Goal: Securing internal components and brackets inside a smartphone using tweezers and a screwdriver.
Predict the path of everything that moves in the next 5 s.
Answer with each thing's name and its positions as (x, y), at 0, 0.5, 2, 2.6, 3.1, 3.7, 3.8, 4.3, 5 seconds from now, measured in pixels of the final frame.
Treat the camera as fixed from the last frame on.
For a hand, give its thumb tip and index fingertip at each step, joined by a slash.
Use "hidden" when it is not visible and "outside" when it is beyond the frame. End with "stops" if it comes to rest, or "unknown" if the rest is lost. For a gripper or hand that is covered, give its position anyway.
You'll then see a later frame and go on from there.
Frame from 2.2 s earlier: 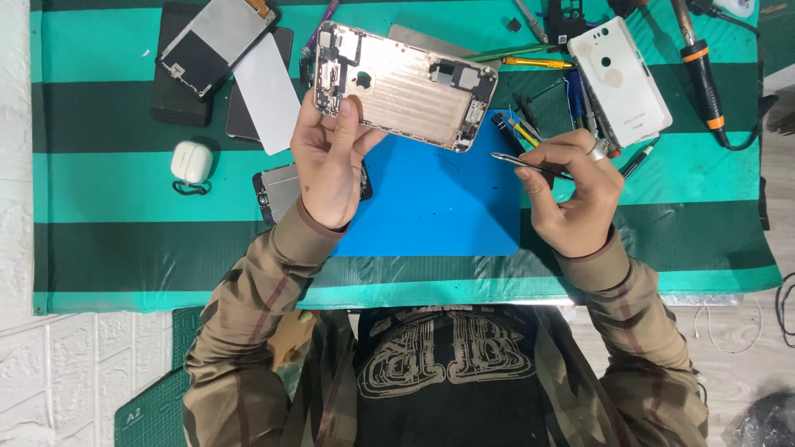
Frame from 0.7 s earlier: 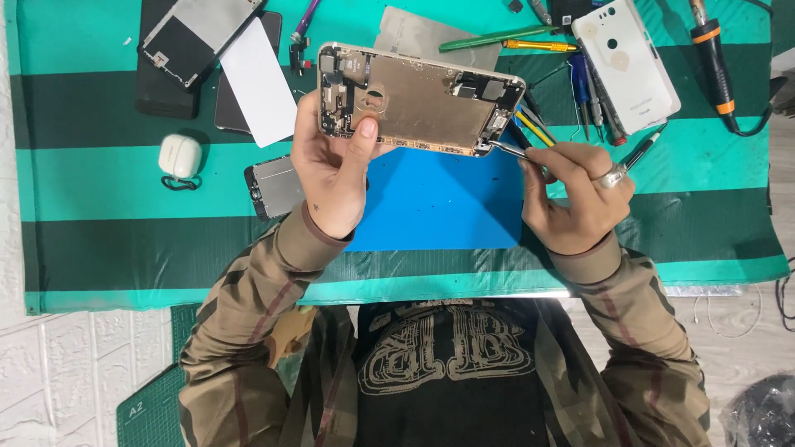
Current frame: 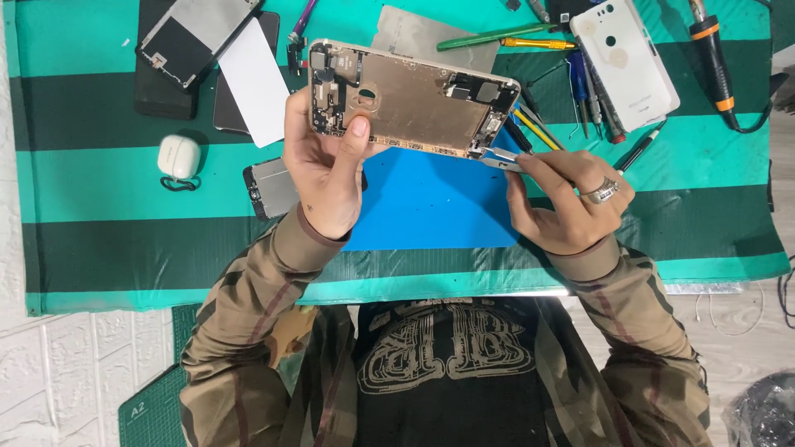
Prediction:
gold iPhone rear housing: (412, 98) (412, 97) (411, 104) (396, 123) (389, 118) (388, 115) (389, 114) (388, 114) (390, 104)
metal tweezers: (509, 160) (514, 159) (505, 171) (456, 191) (457, 190) (459, 188) (459, 187) (462, 185) (516, 148)
tiny metal bracket: hidden hidden hidden (413, 198) (413, 193) (416, 191) (417, 190) (432, 187) (490, 145)
left hand: (359, 125)/(338, 92) (358, 124)/(337, 91) (361, 117)/(337, 68) (361, 111)/(343, 82) (352, 109)/(327, 86) (350, 111)/(325, 88) (350, 111)/(325, 89) (348, 110)/(323, 88) (346, 104)/(319, 87)
right hand: (509, 169)/(517, 160) (523, 164)/(526, 164) (514, 181)/(513, 175) (456, 190)/(474, 193) (461, 193)/(466, 193) (465, 191)/(468, 193) (466, 191)/(469, 191) (466, 190)/(471, 190) (529, 152)/(533, 157)

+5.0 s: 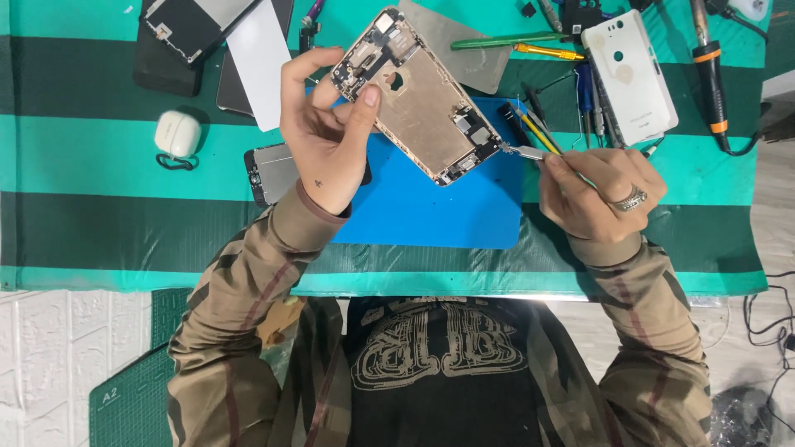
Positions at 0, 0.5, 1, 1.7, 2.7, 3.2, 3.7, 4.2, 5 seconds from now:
gold iPhone rear housing: (416, 97) (421, 98) (424, 106) (435, 130) (379, 189) (372, 191) (360, 173) (362, 171) (396, 142)
metal tweezers: (532, 153) (539, 149) (544, 152) (540, 158) (535, 154) (530, 148) (508, 139) (501, 144) (517, 138)
tiny metal bracket: (506, 148) (511, 143) (513, 147) (509, 153) (507, 148) (502, 143) (483, 135) (475, 143) (476, 146)
left hand: (372, 93)/(346, 73) (373, 96)/(342, 66) (373, 97)/(340, 62) (391, 115)/(369, 74) (396, 123)/(418, 129) (387, 129)/(408, 124) (359, 104)/(392, 89) (361, 102)/(396, 89) (361, 91)/(370, 70)
right hand: (544, 158)/(548, 163) (550, 157)/(555, 155) (556, 157)/(553, 160) (554, 157)/(550, 164) (544, 155)/(545, 159) (536, 157)/(541, 159) (513, 142)/(521, 142) (500, 147)/(507, 140) (515, 145)/(525, 134)

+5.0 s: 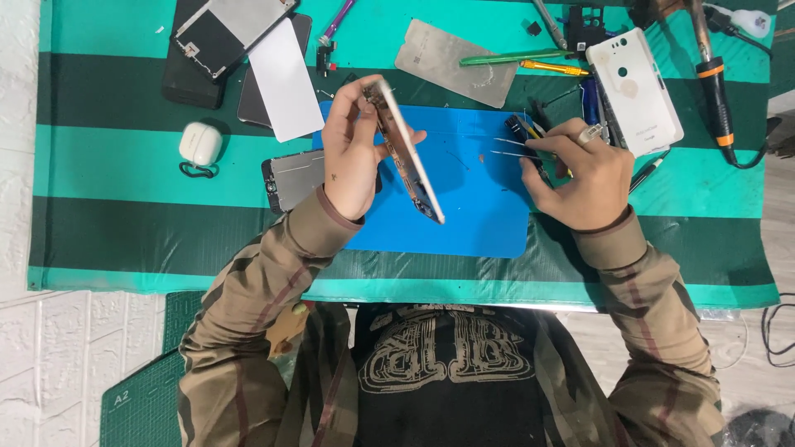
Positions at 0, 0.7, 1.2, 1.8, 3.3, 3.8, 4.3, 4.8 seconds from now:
gold iPhone rear housing: (405, 151) (448, 143) (447, 141) (448, 143) (385, 78) (353, 70) (395, 90) (361, 77)
metal tweezers: (522, 149) (517, 162) (516, 154) (514, 162) (585, 113) (520, 161) (514, 174) (522, 190)
left hand: (373, 103)/(382, 84) (403, 120)/(413, 90) (402, 120)/(412, 89) (403, 117)/(412, 89) (391, 118)/(379, 74) (395, 106)/(356, 65) (425, 133)/(397, 83) (398, 115)/(362, 76)
right hand: (520, 156)/(530, 144) (511, 167)/(514, 162) (513, 160)/(515, 160) (509, 168)/(518, 170) (588, 123)/(567, 104) (515, 172)/(522, 146) (507, 174)/(518, 146) (526, 154)/(538, 144)

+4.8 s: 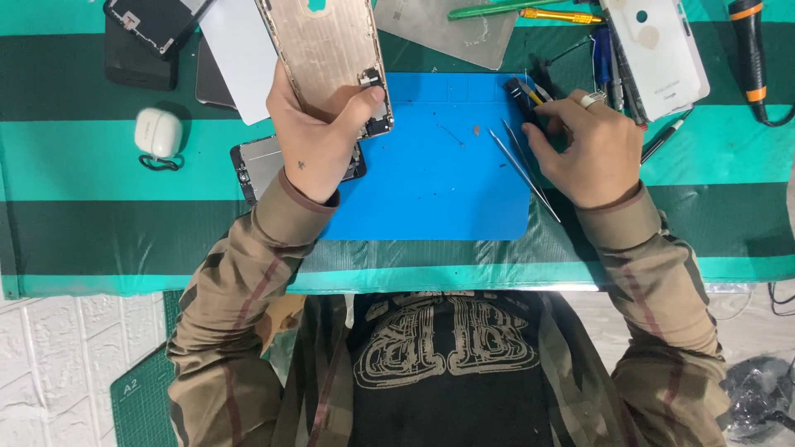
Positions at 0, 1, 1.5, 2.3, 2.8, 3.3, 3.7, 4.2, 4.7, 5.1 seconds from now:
gold iPhone rear housing: (325, 47) (336, 45) (378, 77) (411, 95) (404, 88) (393, 118) (387, 119) (465, 155) (480, 164) (475, 161)
black precision screwdriver: (524, 103) (542, 105) (535, 110) (561, 116) (578, 117) (569, 120) (567, 121) (544, 158) (527, 180) (522, 170)
left hand: (374, 91)/(327, 46) (383, 93)/(335, 41) (412, 136)/(374, 66) (410, 152)/(401, 82) (409, 147)/(386, 63) (388, 149)/(419, 106) (382, 150)/(420, 121) (443, 182)/(442, 145) (442, 190)/(456, 164) (442, 186)/(455, 153)
right hand: (527, 124)/(541, 111) (551, 120)/(556, 116) (542, 123)/(550, 118) (559, 120)/(584, 108) (565, 113)/(587, 103) (556, 117)/(574, 108) (554, 118)/(573, 108) (502, 180)/(515, 171) (476, 179)/(480, 171) (474, 171)/(469, 156)

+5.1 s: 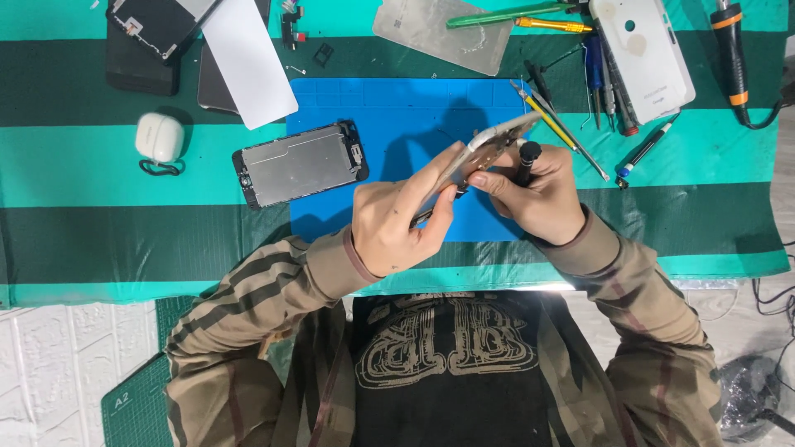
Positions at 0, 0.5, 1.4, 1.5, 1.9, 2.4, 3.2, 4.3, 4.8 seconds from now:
gold iPhone rear housing: (475, 161) (469, 153) (471, 153) (471, 154) (466, 162) (467, 164) (467, 141) (464, 134) (541, 116)
black precision screwdriver: (525, 165) (535, 148) (536, 146) (536, 147) (537, 149) (538, 152) (550, 149) (553, 147) (603, 181)
left hand: (444, 185)/(458, 152) (423, 195)/(445, 136) (441, 200)/(452, 134) (445, 198)/(455, 132) (445, 200)/(447, 132) (449, 202)/(443, 129) (418, 152)/(436, 99) (415, 141)/(429, 88) (436, 146)/(446, 134)
right hand: (472, 172)/(467, 158) (479, 168)/(480, 141) (480, 168)/(480, 145) (483, 165)/(479, 141) (495, 164)/(485, 143) (495, 164)/(481, 144) (496, 163)/(489, 140) (501, 162)/(494, 142) (549, 161)/(558, 145)

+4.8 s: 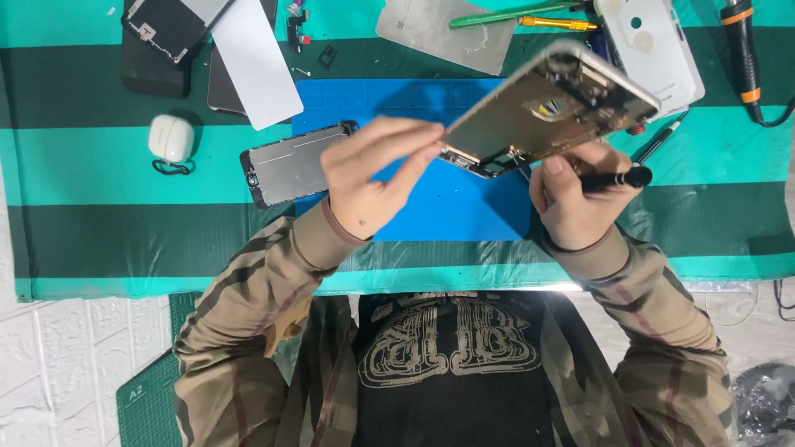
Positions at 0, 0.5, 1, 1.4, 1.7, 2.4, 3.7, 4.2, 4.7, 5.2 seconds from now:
gold iPhone rear housing: (540, 114) (532, 137) (511, 183) (500, 195) (522, 128) (527, 108) (527, 95) (528, 95) (533, 101) (534, 111)
black precision screwdriver: (606, 180) (605, 209) (595, 234) (584, 247) (600, 200) (612, 159) (613, 148) (612, 148) (606, 157) (601, 162)
left hand: (435, 145)/(444, 132) (450, 162)/(442, 125) (435, 154)/(439, 138) (426, 155)/(438, 138) (441, 151)/(453, 122) (442, 161)/(449, 120) (443, 161)/(450, 110) (439, 159)/(450, 110) (438, 156)/(453, 109) (439, 154)/(458, 110)
right hand: (552, 160)/(560, 144) (540, 187)/(551, 178) (515, 215)/(530, 206) (508, 226)/(514, 218) (535, 174)/(538, 195) (548, 148)/(551, 129) (549, 142)/(552, 120) (549, 143)/(550, 121) (541, 162)/(549, 139) (535, 173)/(548, 150)

